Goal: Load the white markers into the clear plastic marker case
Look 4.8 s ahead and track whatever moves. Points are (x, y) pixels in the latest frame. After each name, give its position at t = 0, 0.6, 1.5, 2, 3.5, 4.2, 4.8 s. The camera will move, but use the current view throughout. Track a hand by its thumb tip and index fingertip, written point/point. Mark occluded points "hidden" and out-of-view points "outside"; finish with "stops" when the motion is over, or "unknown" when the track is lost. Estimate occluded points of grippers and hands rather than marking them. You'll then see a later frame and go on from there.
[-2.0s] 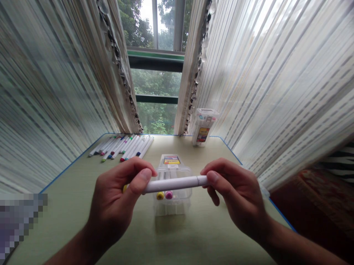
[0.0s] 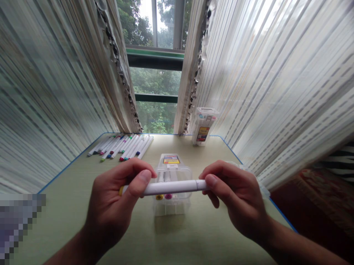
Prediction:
white marker with yellow ends: (166, 188) (166, 188) (166, 190) (166, 191) (168, 182) (171, 172) (173, 166)
left hand: (148, 170)/(153, 181) (149, 171)/(153, 182) (148, 171)/(154, 183) (148, 172)/(154, 183) (149, 168)/(153, 181) (145, 163)/(150, 176) (145, 164)/(150, 168)
right hand: (204, 175)/(202, 188) (204, 176)/(202, 189) (204, 179)/(203, 193) (204, 179)/(204, 195) (205, 172)/(203, 176) (210, 163)/(204, 165) (208, 163)/(204, 158)

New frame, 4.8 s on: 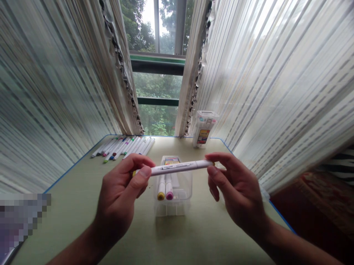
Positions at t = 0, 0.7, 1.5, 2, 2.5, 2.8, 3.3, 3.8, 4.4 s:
white marker with yellow ends: (174, 168) (175, 167) (176, 168) (179, 167) (175, 167) (181, 172) (185, 174) (174, 163) (160, 167)
left hand: (147, 165)/(152, 169) (147, 167)/(151, 168) (150, 169)/(152, 168) (149, 168)/(150, 167) (147, 168)/(149, 165) (168, 191)/(163, 179) (168, 205)/(172, 176) (145, 154)/(149, 153) (140, 155)/(143, 155)
right hand: (207, 165)/(204, 161) (210, 165)/(206, 161) (213, 166)/(208, 162) (211, 167)/(208, 162) (202, 170)/(201, 165) (206, 164)/(200, 156) (202, 166)/(194, 162) (202, 171)/(198, 165) (203, 183)/(199, 169)

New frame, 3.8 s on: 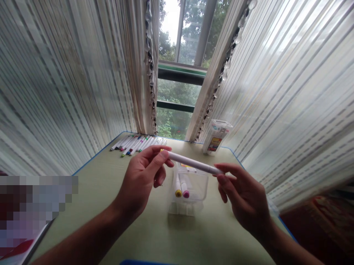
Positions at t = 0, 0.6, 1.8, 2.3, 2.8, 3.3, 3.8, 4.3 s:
white marker with yellow ends: (194, 163) (178, 166) (196, 167) (194, 169) (196, 173) (219, 174) (234, 188) (228, 196)
left hand: (172, 152)/(173, 152) (160, 153)/(165, 153) (173, 156)/(173, 158) (175, 158)/(173, 159) (175, 158)/(173, 161) (173, 158)/(174, 162) stops
right hand: (218, 175)/(213, 169) (218, 186)/(217, 172) (221, 181)/(219, 172) (219, 184)/(217, 172) (217, 187)/(217, 175) (253, 174)/(239, 172) (271, 190)/(254, 185) (238, 207)/(239, 196)

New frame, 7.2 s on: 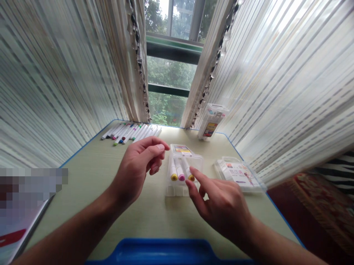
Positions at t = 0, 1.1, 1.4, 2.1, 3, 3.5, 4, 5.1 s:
left hand: (167, 147)/(169, 150) (170, 150)/(172, 156) (170, 149)/(173, 155) stops

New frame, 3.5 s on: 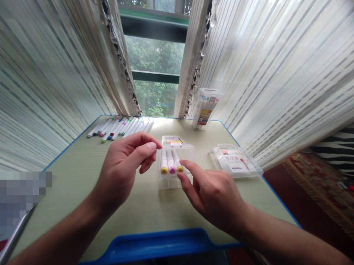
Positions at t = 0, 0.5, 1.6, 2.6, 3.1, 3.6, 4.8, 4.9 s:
left hand: (156, 144)/(162, 150) (156, 143)/(161, 150) (156, 144)/(162, 150) (156, 145)/(161, 152) (156, 145)/(164, 152) (149, 143)/(156, 148) (147, 144)/(144, 138) (147, 145)/(144, 139)
right hand: (181, 174)/(180, 164) (181, 174)/(179, 164) (181, 178)/(180, 164) (181, 181)/(182, 164) (197, 175)/(190, 172) (207, 149)/(206, 156) (202, 154)/(199, 162) (202, 155)/(198, 163)

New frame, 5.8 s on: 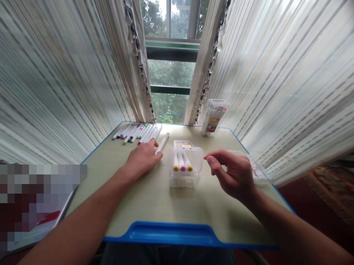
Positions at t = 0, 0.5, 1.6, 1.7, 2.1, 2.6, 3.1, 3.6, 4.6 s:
white marker with green ends: (162, 144) (161, 134) (202, 139) (205, 143) (202, 155) (200, 154) (198, 149) (198, 154) (195, 151)
left hand: (161, 152)/(156, 148) (155, 141)/(158, 136) (162, 137)/(167, 141) (166, 139)/(171, 144) (167, 142)/(173, 148) (170, 144)/(173, 150) (173, 148)/(177, 147) (173, 144)/(176, 147) (170, 144)/(175, 146)
right hand: (209, 158)/(206, 164) (211, 157)/(208, 163) (245, 156)/(228, 143) (247, 161)/(230, 147) (248, 164)/(222, 158) (233, 156)/(222, 171) (236, 147)/(225, 172) (232, 151)/(223, 171) (221, 154)/(219, 155)

